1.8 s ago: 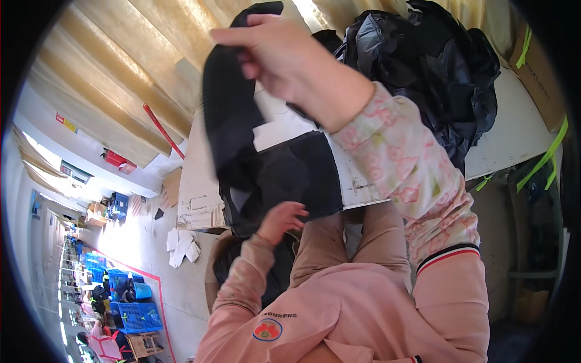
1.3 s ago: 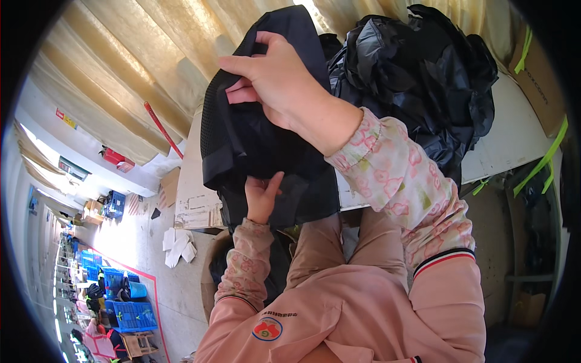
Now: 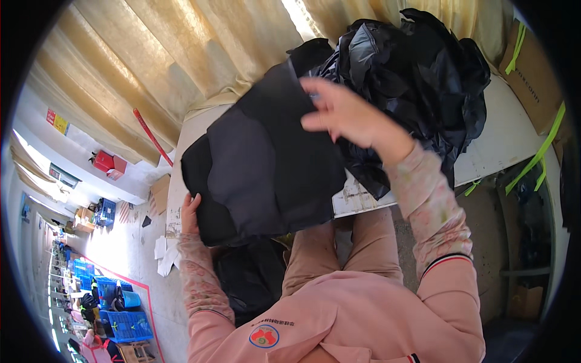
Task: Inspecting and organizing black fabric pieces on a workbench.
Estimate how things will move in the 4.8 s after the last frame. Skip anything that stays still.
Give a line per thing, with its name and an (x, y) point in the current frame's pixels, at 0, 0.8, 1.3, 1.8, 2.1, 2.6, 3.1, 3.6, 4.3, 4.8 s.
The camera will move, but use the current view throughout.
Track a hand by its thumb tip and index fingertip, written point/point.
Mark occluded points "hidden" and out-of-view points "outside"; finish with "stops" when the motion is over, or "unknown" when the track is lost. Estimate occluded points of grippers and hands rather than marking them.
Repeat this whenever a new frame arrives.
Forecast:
black fabric piece with mesh panels: (261, 163) (261, 197) stops
black fabric piece with mesh panels: hidden (439, 76) (443, 76) (443, 97) (385, 197) (333, 191) (343, 216) (361, 231) (338, 217) (337, 217)
right hand: (311, 126)/(297, 88) (398, 125)/(399, 118) (465, 80)/(470, 73) unknown

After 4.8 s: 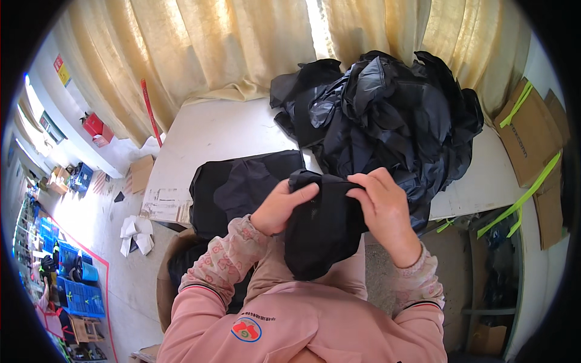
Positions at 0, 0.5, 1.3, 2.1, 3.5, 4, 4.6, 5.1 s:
black fabric piece with mesh panels: (322, 222) (335, 222) (346, 216) (324, 168) (342, 175) (335, 146) (287, 138) (266, 133)
left hand: (311, 181)/(323, 184) (304, 200)/(306, 185) (268, 160)/(273, 169) (297, 200)/(316, 195) (277, 148)/(267, 109) (302, 104)/(295, 89) (251, 86)/(243, 79) (237, 83)/(228, 77)
right hand: (351, 193)/(354, 179) (364, 208)/(372, 193) (371, 194)/(376, 181) (368, 108)/(362, 110) (311, 137)/(301, 111) (420, 117)/(421, 115) (363, 107)/(368, 108) (330, 111)/(335, 84)

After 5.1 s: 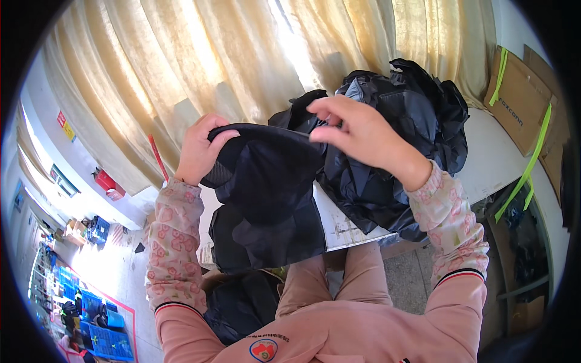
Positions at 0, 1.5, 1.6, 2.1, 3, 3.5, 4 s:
black fabric piece with mesh panels: (268, 171) (225, 201) (249, 181) (271, 219) (274, 214) stops
shiny black fabric piece: hidden hidden hidden hidden (374, 133) (395, 99) (410, 108)
left hand: (235, 133)/(227, 128) (250, 246)/(256, 240) (226, 237)/(230, 229) (262, 231)/(251, 211) (303, 255)/(296, 233) (302, 254)/(296, 233) unknown
right hand: (312, 142)/(313, 118) (186, 118)/(189, 110) (225, 111)/(221, 99) (315, 225)/(320, 216) (347, 160)/(344, 153) (411, 92)/(414, 98) (427, 126)/(431, 112)

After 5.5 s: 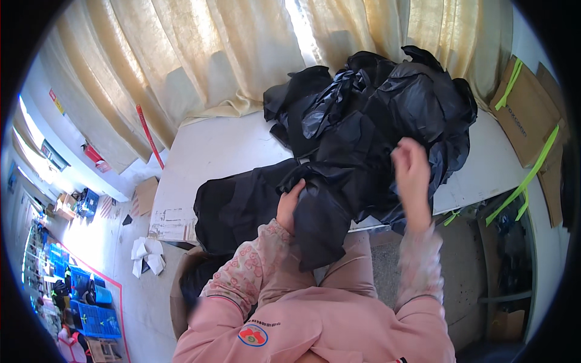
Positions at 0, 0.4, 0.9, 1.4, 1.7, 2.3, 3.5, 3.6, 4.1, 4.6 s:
black fabric piece with mesh panels: (331, 200) (344, 200) (344, 223) (356, 234) (354, 237) (327, 218) (308, 209) (307, 212) (342, 185) (337, 165)
left hand: (305, 180)/(313, 181) (316, 206)/(312, 192) (308, 203)/(300, 156) (335, 214)/(341, 212) (311, 270)/(344, 250) (288, 207)/(314, 188) (274, 174)/(278, 149) (279, 180)/(285, 162) (280, 229)/(286, 216) (309, 212)/(325, 208)
right hand: (390, 158)/(399, 144) (361, 205)/(362, 187) (369, 211)/(359, 209) (384, 210)/(387, 203) (373, 182)/(377, 180) (395, 158)/(390, 155) (350, 202)/(353, 186) (347, 204)/(349, 188) (371, 124)/(372, 127) (384, 89)/(370, 96)

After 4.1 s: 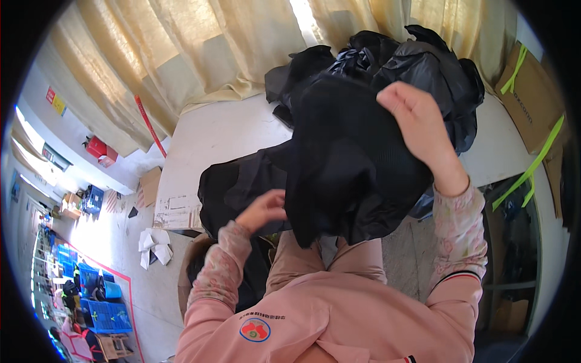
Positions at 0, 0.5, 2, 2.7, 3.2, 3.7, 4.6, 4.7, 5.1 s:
black fabric piece with mesh panels: (350, 163) (341, 142) (233, 186) (263, 187) (257, 187) (259, 182) (255, 187) stops
black fabric piece with mesh panels: hidden hidden hidden (371, 139) (371, 139) (371, 139) (347, 119) (344, 126) (356, 118)
left hand: (286, 211)/(293, 197) (316, 193)/(333, 189) (295, 195)/(303, 196) (226, 192)/(216, 179) unknown
right hand: (380, 98)/(380, 102) (393, 59)/(379, 68) (161, 94)/(188, 69) (309, 191)/(317, 173) (307, 153)/(307, 152) (291, 131)/(291, 131) (399, 80)/(393, 84) (397, 85)/(390, 89) (412, 97)/(404, 95)

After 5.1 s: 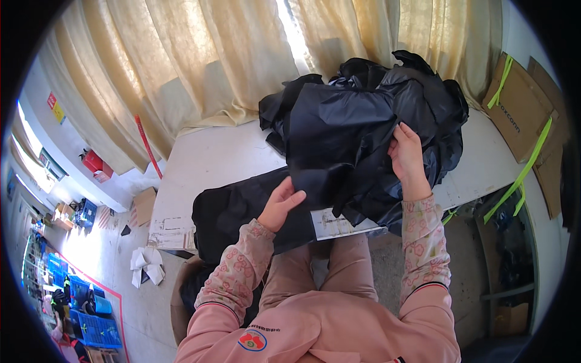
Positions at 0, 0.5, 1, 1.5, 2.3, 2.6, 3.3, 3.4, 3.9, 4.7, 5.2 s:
black fabric piece with mesh panels: (343, 145) (346, 175) (363, 188) (344, 192) (340, 227) (344, 216) (318, 246) (318, 237) (317, 226) (334, 171) (303, 191)
left hand: (305, 196)/(307, 179) (329, 249)/(339, 239) (330, 238)/(314, 195) (323, 179)/(327, 167) (315, 197)/(327, 197) (332, 221)/(338, 207) (283, 215)/(311, 205) (293, 200)/(315, 197) (270, 166)/(294, 169) (286, 261)/(302, 247) (302, 206)/(320, 205)
right hand: (396, 123)/(388, 121) (396, 125)/(389, 114) (393, 116)/(382, 108) (333, 208)/(353, 169) (383, 185)/(382, 169) (387, 168)/(387, 161) (386, 162)/(385, 158) (360, 203)/(363, 173) (352, 216)/(360, 197) (403, 112)/(396, 118) (339, 170)/(349, 165)

